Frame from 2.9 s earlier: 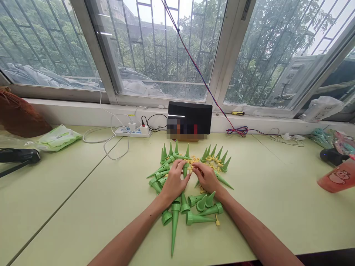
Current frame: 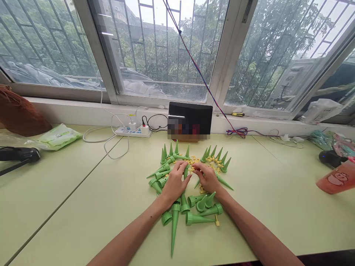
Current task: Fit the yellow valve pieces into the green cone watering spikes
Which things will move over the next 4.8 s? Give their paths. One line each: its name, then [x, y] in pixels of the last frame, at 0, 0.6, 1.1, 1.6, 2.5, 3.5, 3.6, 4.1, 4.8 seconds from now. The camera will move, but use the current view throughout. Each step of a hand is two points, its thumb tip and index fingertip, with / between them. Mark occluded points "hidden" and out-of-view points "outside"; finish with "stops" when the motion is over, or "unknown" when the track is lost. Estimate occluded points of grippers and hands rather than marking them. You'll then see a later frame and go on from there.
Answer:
green cone watering spike: [186, 174] [185, 173] [186, 173] [186, 174] [186, 174] [187, 172] [189, 174] [189, 167] [194, 169]
left hand: [189, 174]/[191, 164] [190, 172]/[189, 163] [190, 173]/[191, 163] [190, 174]/[191, 163] [190, 173]/[191, 163] [191, 171]/[192, 160] [188, 169]/[191, 159] [188, 170]/[190, 165] [194, 174]/[192, 173]

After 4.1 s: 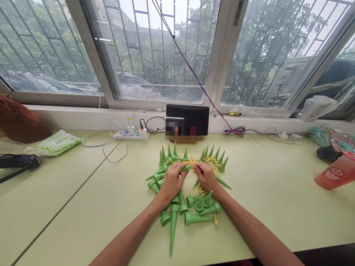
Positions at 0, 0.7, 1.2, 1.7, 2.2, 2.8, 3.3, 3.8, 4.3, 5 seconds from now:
green cone watering spike: [187, 168] [192, 170] [204, 156] [220, 168] [223, 173] stops
green cone watering spike: [222, 181] [222, 181] [222, 181] [222, 181] [222, 181] [222, 181] [222, 181] [222, 181] [222, 181] [207, 178]
left hand: [187, 171]/[189, 166] [192, 175]/[190, 174] [189, 171]/[188, 176] stops
right hand: [194, 166]/[192, 168] [193, 168]/[192, 170] [206, 154]/[206, 157] [222, 164]/[222, 167] [225, 169]/[224, 172] [223, 168]/[225, 169] [224, 166]/[227, 170] [225, 165]/[227, 169] [226, 171]/[230, 176] [210, 180]/[207, 178]

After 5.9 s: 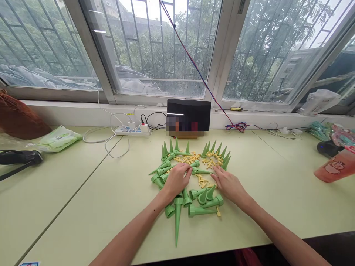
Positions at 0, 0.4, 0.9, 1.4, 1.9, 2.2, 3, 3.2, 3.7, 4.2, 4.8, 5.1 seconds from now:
left hand: [191, 168]/[192, 173] [191, 168]/[192, 172] [191, 168]/[193, 173] [191, 168]/[193, 173] [192, 168]/[193, 173] [191, 168]/[192, 173] [187, 168]/[187, 175] [183, 173]/[184, 175] [180, 171]/[185, 172] [185, 164]/[185, 170] stops
right hand: [213, 174]/[211, 169] [212, 174]/[212, 173] [211, 174]/[209, 170] [210, 174]/[209, 170] [211, 175]/[211, 168] [210, 175]/[208, 169] [186, 175]/[188, 178] [181, 178]/[188, 178] [181, 174]/[187, 176] [197, 162]/[194, 161] [196, 165]/[192, 167] [194, 166]/[193, 168]

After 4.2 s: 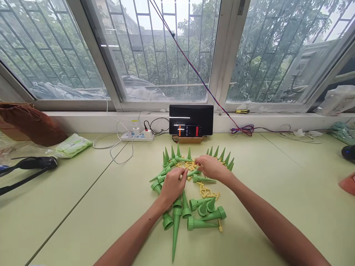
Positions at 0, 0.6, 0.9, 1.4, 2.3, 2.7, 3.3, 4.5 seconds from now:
green cone watering spike: [195, 173] [192, 174] [192, 174] [193, 173] [188, 164] [188, 165] [224, 175] [225, 174]
left hand: [187, 171]/[187, 177] [187, 172]/[188, 177] [189, 171]/[188, 179] [189, 172]/[187, 182] [188, 171]/[189, 166] [192, 175]/[189, 165] [193, 174]/[193, 169] [194, 174]/[195, 176]
right hand: [200, 168]/[197, 167] [199, 171]/[195, 174] [197, 172]/[196, 174] [196, 175]/[196, 174] [189, 165]/[190, 165] [187, 168]/[189, 165] [224, 174]/[228, 177] [222, 174]/[226, 178]

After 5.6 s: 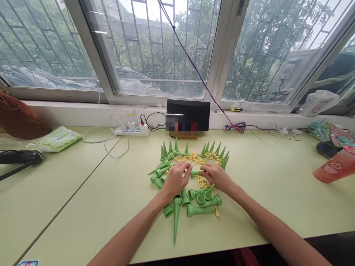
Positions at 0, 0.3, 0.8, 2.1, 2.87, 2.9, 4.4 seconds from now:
green cone watering spike: [209, 194] [209, 194] [209, 194] [201, 171] [187, 159] [187, 159] [183, 156]
left hand: [191, 168]/[192, 170] [191, 168]/[192, 172] [190, 168]/[191, 172] [192, 168]/[192, 171] [190, 167]/[189, 162] [189, 166]/[188, 161] [187, 162]/[186, 161]
right hand: [201, 172]/[201, 175] [196, 171]/[195, 173] [195, 173]/[193, 172] [204, 164]/[204, 171] [201, 167]/[198, 165] [201, 167]/[198, 166] [187, 164]/[187, 167]

